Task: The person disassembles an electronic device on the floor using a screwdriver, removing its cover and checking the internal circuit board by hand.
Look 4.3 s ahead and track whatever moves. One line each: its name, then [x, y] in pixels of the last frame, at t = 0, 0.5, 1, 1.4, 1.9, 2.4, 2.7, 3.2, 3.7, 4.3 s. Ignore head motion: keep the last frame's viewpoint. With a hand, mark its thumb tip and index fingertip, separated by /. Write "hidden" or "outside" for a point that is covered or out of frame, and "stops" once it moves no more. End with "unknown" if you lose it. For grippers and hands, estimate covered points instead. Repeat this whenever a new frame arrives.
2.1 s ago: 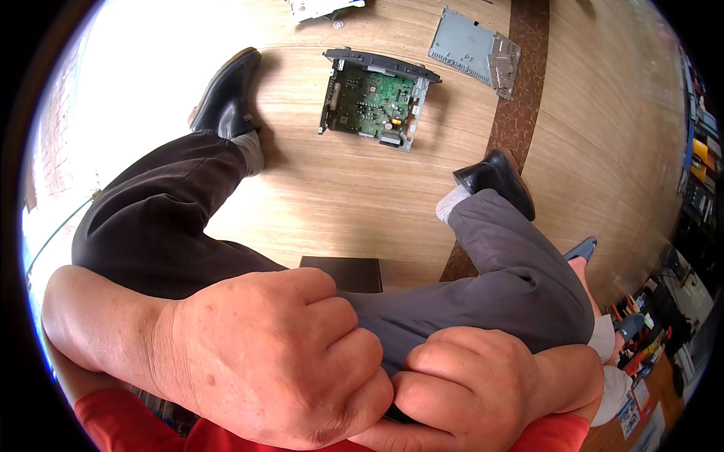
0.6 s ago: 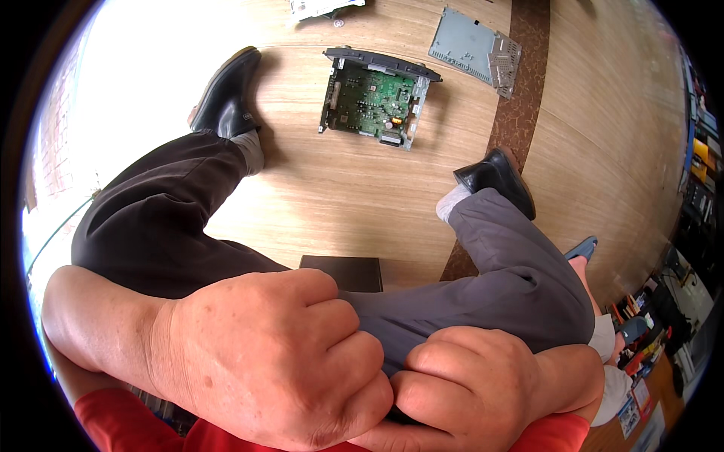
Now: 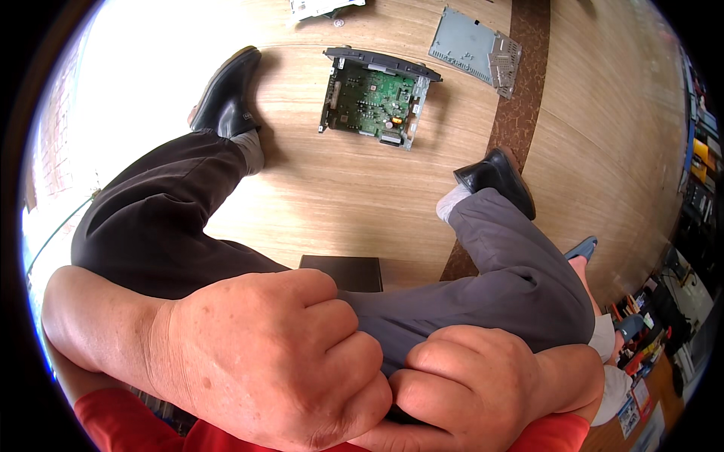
right hand: [360, 423]/[406, 390] [369, 419]/[390, 403] [373, 417]/[374, 408] [378, 414]/[360, 412] [374, 415]/[370, 407] [358, 427]/[392, 392] [358, 428]/[388, 394] [373, 412]/[372, 401] [357, 430]/[374, 395] [388, 404]/[351, 409]

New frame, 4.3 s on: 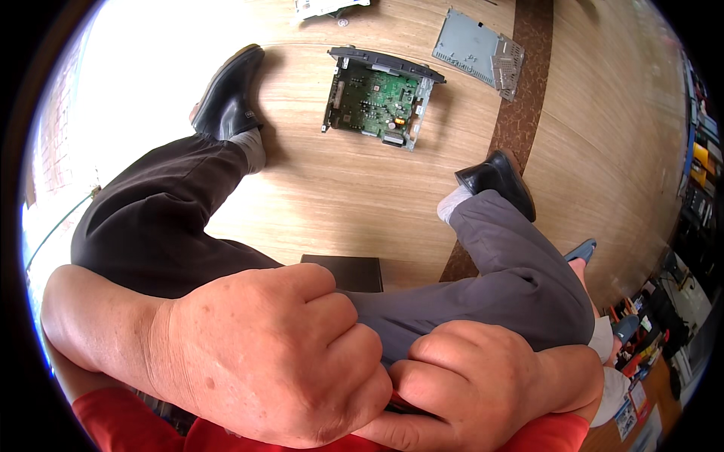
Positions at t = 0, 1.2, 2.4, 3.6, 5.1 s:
thin black electronic part: [400, 407] [401, 400] [400, 401] [398, 395] [391, 372]
left hand: [325, 384]/[325, 367] [326, 376]/[318, 363] [335, 383]/[324, 366] [332, 373]/[322, 355] [322, 374]/[314, 336]
right hand: [392, 404]/[356, 408] [394, 402]/[359, 409] [389, 407]/[355, 413] [391, 397]/[371, 400] [386, 389]/[379, 377]

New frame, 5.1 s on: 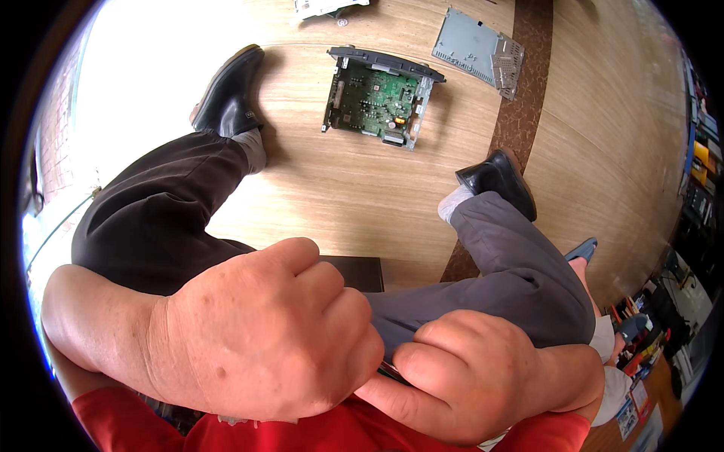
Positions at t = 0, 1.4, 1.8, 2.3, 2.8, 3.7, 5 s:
thin black electronic part: [390, 373] [406, 410] [403, 420] [406, 416] [406, 412] [400, 393] [397, 381]
left hand: [321, 375]/[313, 337] [338, 386]/[327, 374] [334, 390]/[324, 381] [347, 391]/[330, 383] [350, 387]/[330, 381] [331, 390]/[314, 358] [330, 384]/[325, 341]
right hand: [386, 390]/[378, 378] [390, 408]/[385, 408] [376, 420]/[397, 407] [384, 418]/[390, 409] [394, 414]/[363, 424] [403, 399]/[370, 401] [394, 388]/[373, 388]

